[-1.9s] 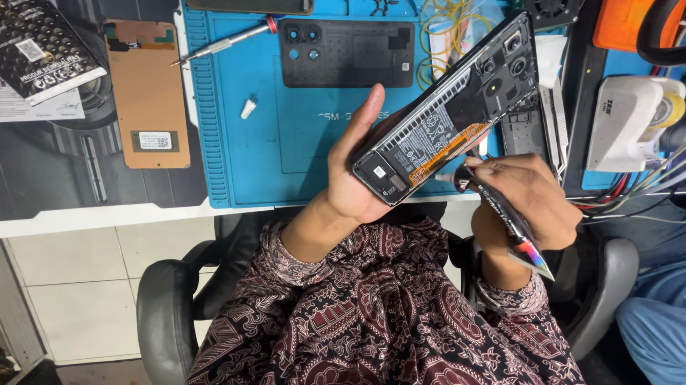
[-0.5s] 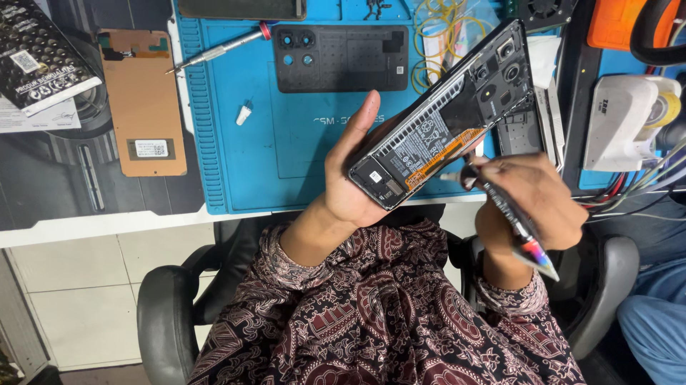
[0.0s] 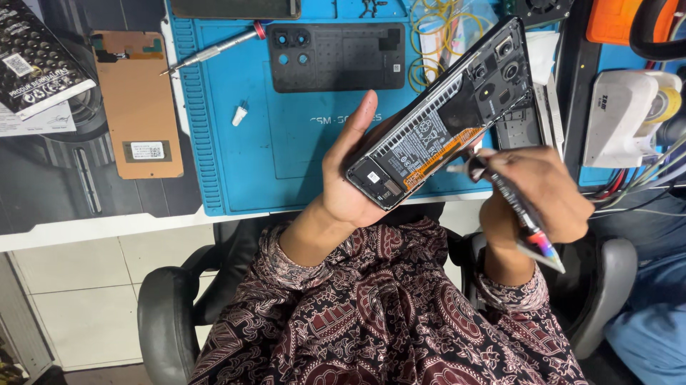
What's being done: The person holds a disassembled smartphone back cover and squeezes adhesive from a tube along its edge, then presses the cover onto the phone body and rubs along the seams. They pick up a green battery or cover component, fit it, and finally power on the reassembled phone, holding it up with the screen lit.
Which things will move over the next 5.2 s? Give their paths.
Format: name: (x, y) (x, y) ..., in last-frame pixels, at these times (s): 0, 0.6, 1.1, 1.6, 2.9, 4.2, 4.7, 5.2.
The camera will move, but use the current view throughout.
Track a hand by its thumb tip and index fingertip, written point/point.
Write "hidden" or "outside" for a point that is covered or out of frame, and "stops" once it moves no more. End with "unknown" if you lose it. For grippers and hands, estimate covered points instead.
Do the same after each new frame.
black adhesive tube: (514, 203) (506, 211) (514, 210) (602, 145) (494, 230) (496, 225) (505, 221) (511, 219)
right hand: (503, 157)/(499, 159) (495, 168)/(493, 165) (509, 164)/(501, 162) (575, 150)/(587, 118) (469, 198)/(481, 172) (460, 192)/(473, 169) (466, 186)/(479, 162) (474, 185)/(483, 162)

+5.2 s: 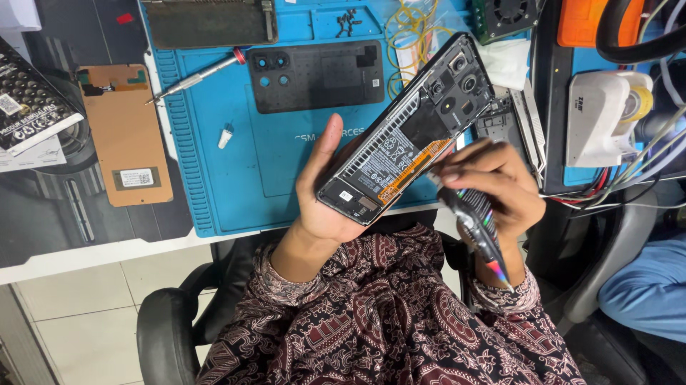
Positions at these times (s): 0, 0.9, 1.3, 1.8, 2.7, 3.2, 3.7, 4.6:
black adhesive tube: (476, 228) (477, 230) (486, 225) (489, 221) (486, 220) (488, 217) (487, 219) (499, 208)
right hand: (440, 197)/(447, 176) (439, 202)/(447, 178) (455, 194)/(457, 173) (455, 185)/(458, 167) (450, 191)/(453, 169) (456, 176)/(457, 165) (458, 178)/(461, 167) (470, 162)/(471, 157)

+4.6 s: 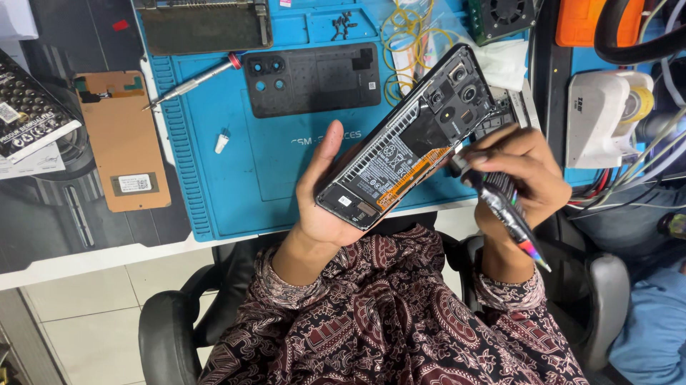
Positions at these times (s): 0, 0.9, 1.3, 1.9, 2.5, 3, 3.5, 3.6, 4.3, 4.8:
smartphone with exposed battery: (406, 139) (407, 139) (405, 140) (405, 139) (377, 128) (421, 153) (435, 178) (439, 180) (409, 173) (435, 170)
black adhesive tube: (504, 210) (509, 205) (503, 211) (506, 206) (596, 179) (608, 212) (630, 271) (635, 274) (576, 203) (612, 154)
left hand: (331, 129)/(399, 137) (332, 129)/(395, 140) (330, 131)/(394, 142) (330, 129)/(397, 138) (318, 122)/(387, 100) (361, 150)/(433, 111) (413, 178)/(460, 114) (413, 179)/(469, 116) (372, 152)/(423, 150) (393, 151)/(456, 134)
right hand: (476, 163)/(477, 159) (474, 158)/(479, 155) (466, 164)/(471, 161) (474, 158)/(476, 156) (562, 153)/(573, 124) (620, 195)/(578, 160) (675, 282)/(611, 218) (676, 279)/(619, 216) (582, 200)/(553, 177) (633, 172)/(605, 118)

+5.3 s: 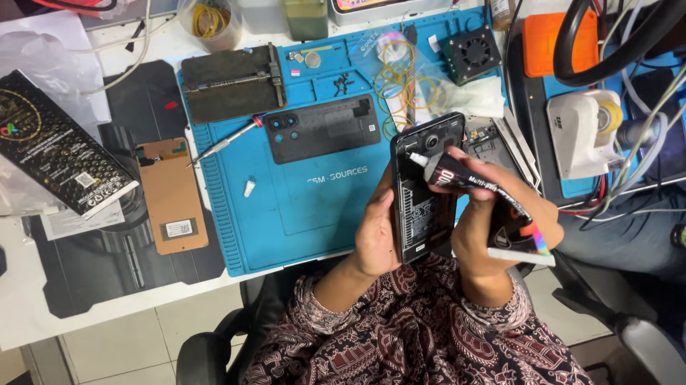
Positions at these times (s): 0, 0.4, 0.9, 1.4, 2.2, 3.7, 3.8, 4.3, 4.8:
black adhesive tube: (488, 192) (474, 198) (470, 198) (471, 196) (467, 208) (459, 217) (456, 219) (447, 229) (454, 222)
left hand: (388, 189)/(413, 141) (388, 195)/(418, 150) (388, 198)/(418, 159) (386, 191)/(419, 146) (384, 195)/(421, 147) (378, 191)/(424, 144) (375, 189)/(422, 142) (370, 187)/(413, 144) (375, 192)/(417, 151)
right hand: (481, 176)/(473, 157) (472, 174)/(465, 165) (469, 178)/(463, 168) (471, 171)/(463, 166) (453, 186)/(453, 177) (437, 186)/(440, 181) (435, 189)/(439, 185) (431, 201)/(433, 195) (436, 188)/(436, 182)

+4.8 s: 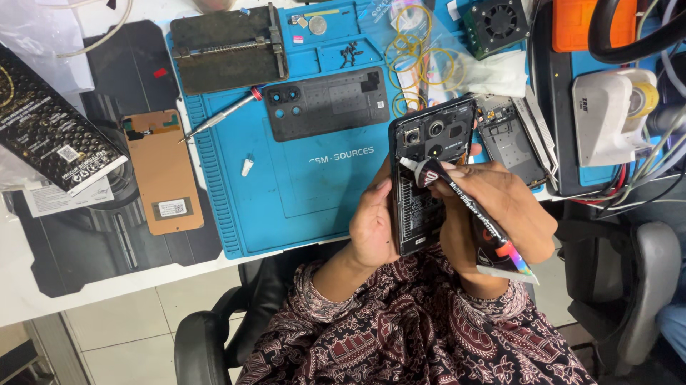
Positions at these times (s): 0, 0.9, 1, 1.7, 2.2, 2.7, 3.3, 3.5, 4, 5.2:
smartphone with exposed battery: (431, 176) (426, 174) (427, 174) (419, 168) (417, 167) (405, 161) (409, 163) (408, 162) (408, 161) (408, 154)
black adhesive tube: (472, 211) (459, 228) (459, 226) (451, 232) (449, 229) (447, 228) (449, 223) (450, 223) (450, 228) (452, 237)
left hand: (385, 176)/(430, 132) (382, 173)/(430, 125) (386, 174)/(433, 130) (377, 169)/(425, 129) (375, 166)/(422, 127) (360, 158)/(405, 125) (365, 166)/(410, 129) (363, 165)/(408, 130) (363, 163)/(410, 128) (364, 152)/(412, 121)
right hand: (453, 173)/(455, 168) (450, 191)/(454, 186) (452, 192)/(456, 186) (446, 195)/(442, 184) (446, 188)/(439, 179) (413, 202)/(427, 172) (429, 192)/(428, 180) (426, 192)/(424, 178) (430, 201)/(422, 187) (426, 202)/(422, 194)

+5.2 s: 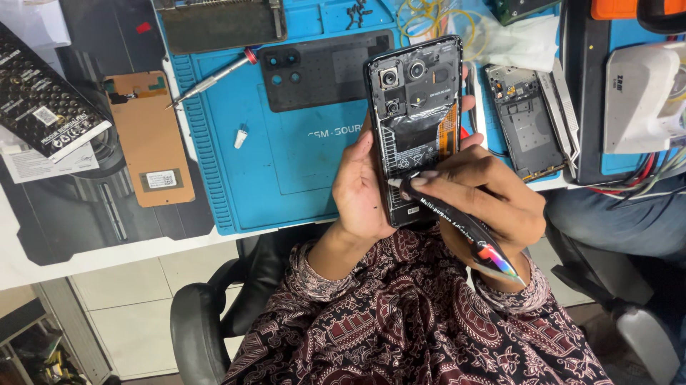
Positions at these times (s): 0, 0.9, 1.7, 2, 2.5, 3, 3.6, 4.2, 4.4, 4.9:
smartphone with exposed battery: (415, 130) (405, 124) (385, 113) (381, 118) (380, 116) (378, 112) (380, 112) (379, 114) (373, 117) (370, 112)
black adhesive tube: (458, 222) (455, 229) (442, 255) (435, 248) (434, 245) (432, 247) (441, 259) (444, 265) (447, 271) (446, 265)
left hand: (367, 126)/(421, 92) (355, 122)/(412, 80) (336, 119)/(390, 70) (330, 131)/(382, 74) (328, 134)/(381, 75) (325, 128)/(384, 75) (325, 123)/(387, 59) (323, 124)/(384, 60) (317, 122)/(371, 49) (318, 116)/(367, 47)
right hand: (432, 183)/(428, 175) (428, 194)/(424, 185) (413, 227)/(419, 210) (411, 234)/(415, 209) (409, 229)/(413, 207) (408, 233)/(412, 211) (411, 229)/(419, 215) (414, 233)/(423, 221) (415, 242)/(424, 229) (412, 231)/(419, 220)

